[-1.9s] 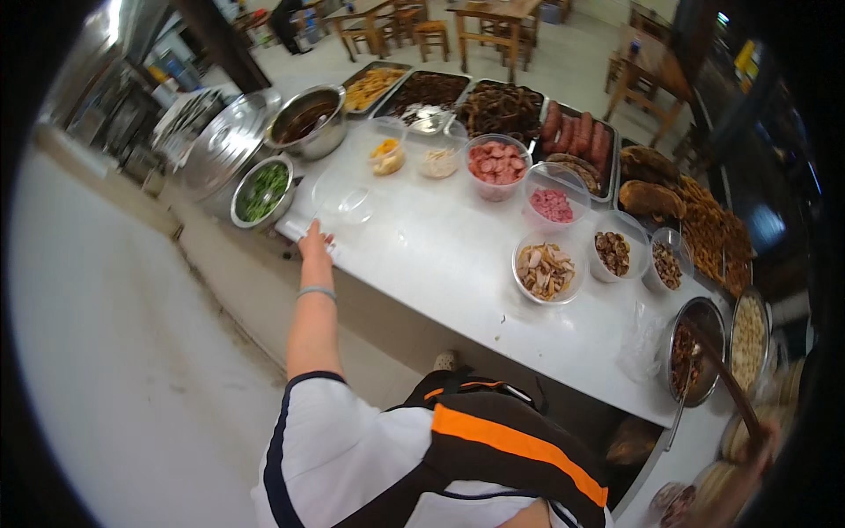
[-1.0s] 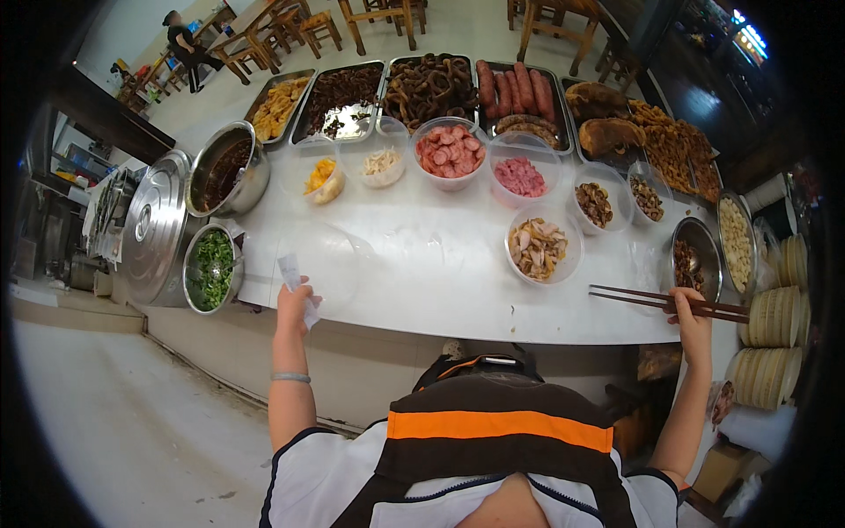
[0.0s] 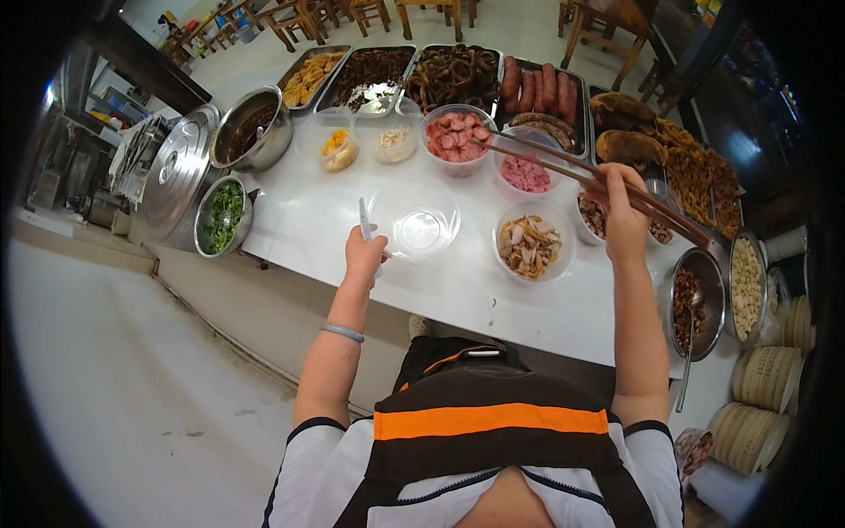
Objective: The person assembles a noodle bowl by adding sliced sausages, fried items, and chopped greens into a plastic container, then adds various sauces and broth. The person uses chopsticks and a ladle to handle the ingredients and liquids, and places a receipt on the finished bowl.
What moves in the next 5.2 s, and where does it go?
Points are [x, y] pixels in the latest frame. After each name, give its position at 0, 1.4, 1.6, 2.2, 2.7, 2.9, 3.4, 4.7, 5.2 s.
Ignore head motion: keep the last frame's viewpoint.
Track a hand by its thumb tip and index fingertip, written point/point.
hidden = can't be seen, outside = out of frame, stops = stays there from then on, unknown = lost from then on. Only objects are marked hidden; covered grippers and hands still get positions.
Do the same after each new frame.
clear plastic takeout bowl: [415, 223] [424, 210] stops
white paper receipt: [366, 224] [381, 211] [376, 216] [377, 216] [377, 214] [377, 214] [381, 214] stops
pair of long wooden chopsticks: [601, 182] [534, 204] [555, 184] [526, 172] [540, 176] [531, 168] [515, 170] [489, 230] [493, 239]
left hand: [383, 240]/[375, 229] [397, 220]/[394, 218] [394, 225]/[390, 224] [393, 227]/[393, 224] [393, 227]/[392, 225] [394, 226]/[391, 225] [398, 225]/[397, 222] stops
right hand: [614, 171]/[602, 168] [573, 196]/[564, 195] [594, 182]/[584, 180] [531, 156]/[526, 159] [559, 164]/[555, 166] [543, 156]/[538, 159] [531, 161]/[527, 164] [482, 218]/[483, 223] [490, 228]/[489, 229]

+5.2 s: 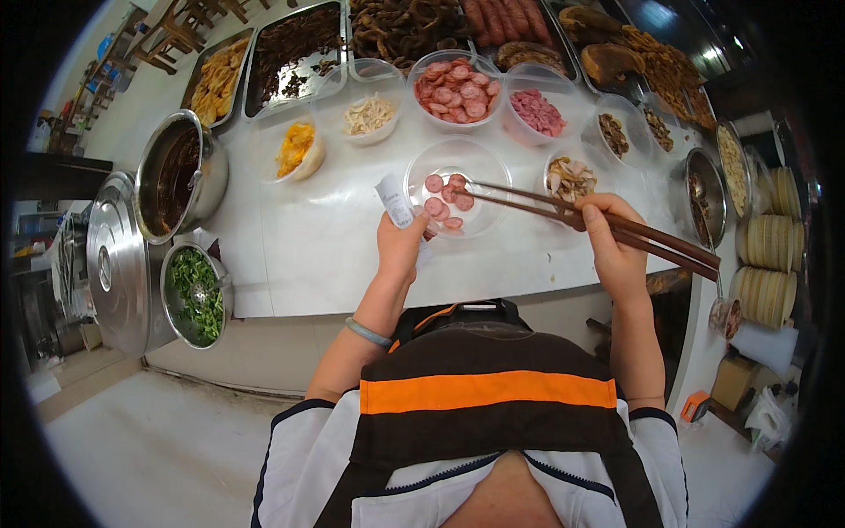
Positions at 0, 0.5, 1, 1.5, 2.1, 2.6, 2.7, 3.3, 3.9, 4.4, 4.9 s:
clear plastic takeout bowl: [457, 187] [462, 193] [467, 221] [480, 244] [487, 240] [488, 238] [484, 241] [460, 239] [565, 165] [694, 110] [676, 51]
white paper receipt: [396, 203] [395, 203] [410, 247] [438, 288] [438, 277] [437, 276] [434, 279] [410, 274] [554, 226] [682, 99] [663, 45]
pair of long wooden chopsticks: [591, 219] [610, 248] [710, 257] [699, 239] [695, 229] [682, 229] [689, 235] [711, 242] [774, 145] [698, 69] [662, 82]
portion of sausage slices: [448, 199] [458, 205] [474, 229] [495, 248] [498, 245] [497, 245] [494, 245] [473, 243] [578, 166] [699, 120] [682, 71]
left hand: [427, 212]/[417, 209] [425, 217]/[415, 212] [443, 254]/[431, 243] [465, 285]/[455, 285] [466, 278]/[456, 278] [466, 276]/[455, 276] [463, 276]/[452, 277] [436, 274]/[427, 271] [567, 210]/[550, 208] [691, 125]/[681, 114] [669, 59]/[664, 56]
right hand: [588, 208]/[579, 207] [627, 249]/[619, 244] [731, 259]/[723, 255] [704, 236]/[699, 235] [701, 224]/[694, 222] [687, 229]/[683, 227] [690, 234]/[686, 232] [717, 234]/[709, 231] [778, 136]/[772, 131] [721, 81]/[714, 78] [663, 85]/[654, 87]

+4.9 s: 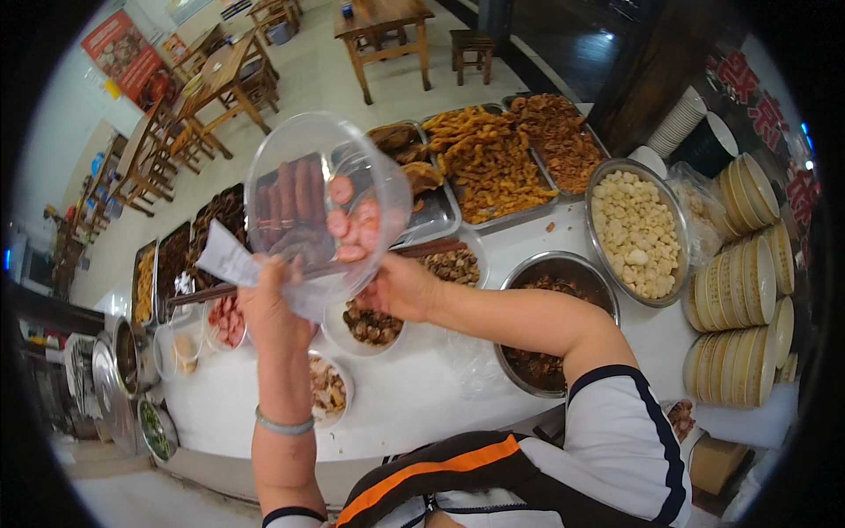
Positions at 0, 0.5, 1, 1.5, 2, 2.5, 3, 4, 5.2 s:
clear plastic takeout bowl: [327, 205] [205, 238] [208, 289] [214, 296] [207, 313] [216, 314] [290, 253] [272, 390] [218, 486]
white paper receipt: [240, 264] [155, 307] [158, 334] [166, 330] [161, 352] [165, 350] [210, 280] [205, 370] [221, 519]
pair of long wooden chopsticks: [317, 271] [278, 312] [274, 359] [278, 362] [283, 381] [287, 382] [315, 337] [219, 407] [246, 517]
portion of sausage slices: [354, 224] [237, 242] [235, 294] [242, 302] [239, 319] [246, 318] [308, 272] hidden hidden
handful of golden fried pieces: hidden hidden hidden hidden hidden [556, 135] [556, 111] [269, 395] [222, 483]
left hand: [278, 257]/[269, 260] [175, 296]/[181, 294] [201, 340]/[193, 334] [196, 334]/[202, 332] [187, 353]/[192, 352] [194, 354]/[201, 353] [242, 290]/[236, 274] [232, 399]/[226, 377] [230, 512]/[226, 510]
right hand: [367, 245]/[347, 261] [494, 135]/[494, 135] [543, 129]/[573, 129] [532, 133]/[556, 122] [538, 137]/[558, 126] [551, 144]/[557, 131] [546, 117]/[554, 106] [330, 353]/[320, 350] [312, 510]/[313, 508]

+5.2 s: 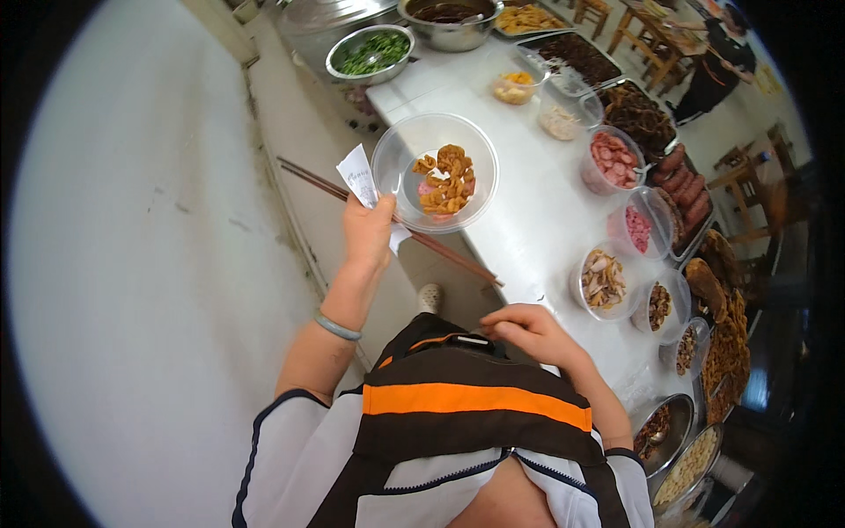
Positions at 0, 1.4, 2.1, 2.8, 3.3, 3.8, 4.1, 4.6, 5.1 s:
clear plastic takeout bowl: [434, 173] [472, 136] [487, 134] [493, 147] [490, 140] [546, 180] [569, 205] [575, 205] [576, 195]
white paper receipt: [360, 181] [431, 121] [453, 111] [457, 117] [454, 111] [517, 132] [546, 157] [555, 161] [550, 149]
pair of long wooden chopsticks: [392, 222] [575, 140] [621, 177] [673, 294] [660, 285] [651, 282] [647, 299] [652, 332] [618, 296]
handful of golden fried pieces: [446, 180] [472, 144] [484, 139] [494, 156] [491, 154] [544, 189] [562, 208] [569, 209] [568, 201]
clump of diced pink meat: hidden hidden hidden hidden hidden hidden [638, 213] [650, 214] [577, 179]
left hand: [391, 196]/[384, 187] [439, 138]/[439, 136] [457, 128]/[459, 127] [461, 135]/[462, 131] [457, 132]/[457, 127] [514, 158]/[512, 154] [541, 181]/[542, 177] [549, 184]/[552, 181] [546, 174]/[549, 169]
right hand: [499, 327]/[486, 320] [569, 132]/[566, 134] [639, 192]/[635, 187] [685, 295]/[682, 293] [669, 286]/[667, 284] [661, 281]/[654, 280] [659, 313]/[653, 309] [664, 366]/[658, 357] [641, 338]/[636, 332]

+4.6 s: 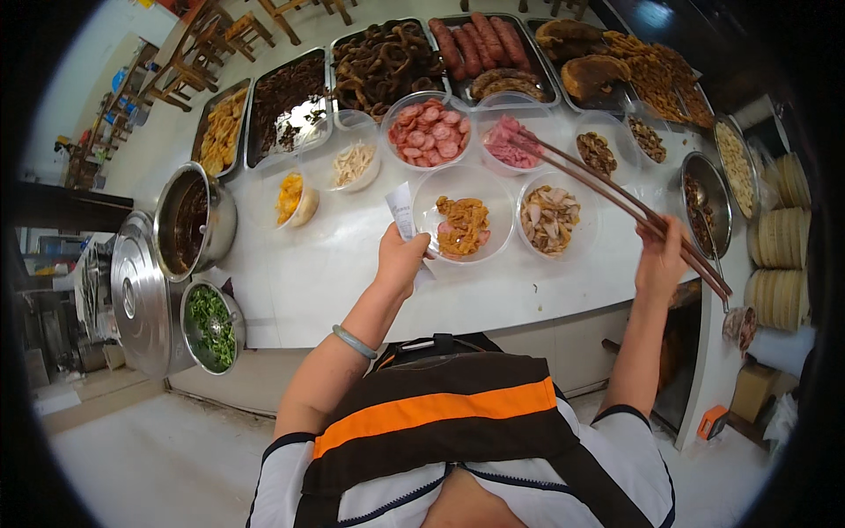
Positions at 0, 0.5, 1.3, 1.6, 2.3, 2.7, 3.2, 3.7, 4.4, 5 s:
clear plastic takeout bowl: [462, 215] [456, 219] [428, 235] [412, 239] [319, 323] [279, 391] [257, 400] [255, 392] [255, 393] [226, 404]
white paper receipt: [403, 214] [390, 222] [365, 246] [350, 257] [290, 370] [270, 430] [249, 425] [248, 414] [248, 421] [222, 429]
pair of long wooden chopsticks: [634, 209] [588, 243] [546, 246] [552, 224] [489, 196] [330, 256] [227, 301] [237, 303] [231, 300] [233, 375]
perforated metal spoon: [222, 324] [222, 324] [222, 324] [222, 324] [222, 324] [222, 324] [216, 330] [210, 337] [208, 343] [200, 396]
handful of golden fried pieces: [463, 224] [459, 233] [428, 246] [413, 249] [341, 318] [290, 394] [258, 404] [257, 396] [257, 396] [232, 408]
clump of diced pink meat: [511, 129] [438, 209] [406, 229] [393, 241] [326, 316] [277, 387] [250, 397] [249, 389] [248, 390] [222, 402]
left hand: [427, 237]/[424, 228] [419, 244]/[413, 234] [393, 266]/[385, 252] [380, 273]/[373, 262] [316, 364]/[313, 365] [288, 424]/[285, 422] [261, 426]/[258, 421] [259, 417]/[255, 410] [259, 421]/[255, 415] [234, 429]/[233, 427]
right hand: [673, 221]/[660, 219] [642, 250]/[634, 248] [591, 238]/[581, 238] [617, 226]/[604, 226] [590, 157]/[574, 174] [295, 268]/[287, 260] [243, 313]/[249, 309] [237, 312]/[235, 309] [228, 314]/[236, 310] [229, 367]/[218, 367]

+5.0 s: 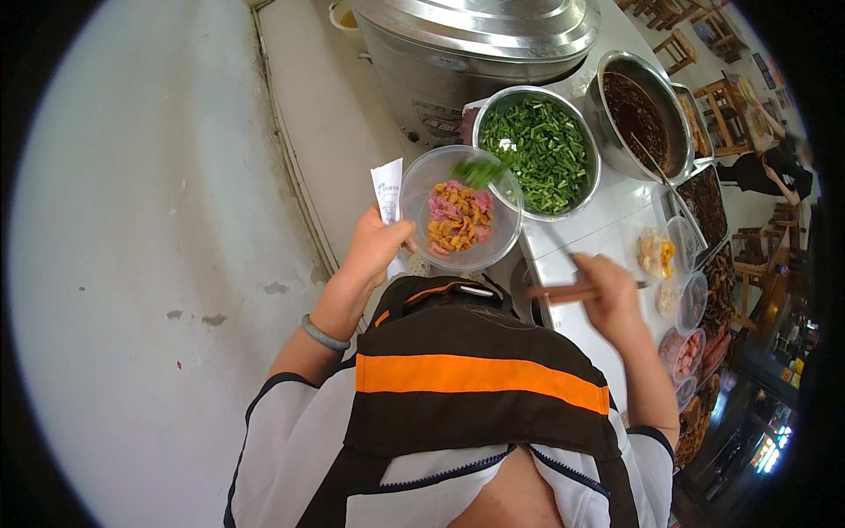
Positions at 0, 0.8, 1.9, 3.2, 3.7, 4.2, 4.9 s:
clear plastic takeout bowl: [459, 209] [439, 177] [465, 179] [556, 78] [611, 135] [639, 137] [521, 90]
white paper receipt: [388, 193] [333, 172] [370, 144] [501, 8] [576, 65] [595, 73] [439, 37]
pair of long wooden chopsticks: [585, 289] [606, 239] [676, 319] [671, 358] [612, 382] [650, 396] [628, 325]
perforated metal spoon: [526, 214] [470, 280] stops
long-handled metal ladle: [663, 177] [663, 177] [653, 207] [662, 243] [652, 237] [688, 239] [623, 217]
handful of golden fried pieces: [458, 222] [460, 184] [481, 192] [543, 88] [597, 141] [625, 144] [518, 106]
clump of diced pink meat: [457, 199] [459, 153] [486, 166] [554, 75] [609, 130] [639, 135] [529, 81]
spoonful of chopped greens: [478, 172] [420, 193] [439, 190] [511, 75] [573, 127] [600, 134] [483, 92]
left hand: [411, 225]/[408, 217] [371, 193]/[361, 193] [400, 181]/[387, 181] [505, 53]/[508, 40] [572, 102]/[573, 92] [594, 114]/[597, 100] [456, 80]/[454, 61]
right hand: [586, 274]/[581, 253] [619, 260]/[617, 253] [662, 296]/[669, 284] [643, 364]/[651, 355] [612, 378]/[632, 366] [628, 376]/[643, 362] [616, 310]/[622, 309]

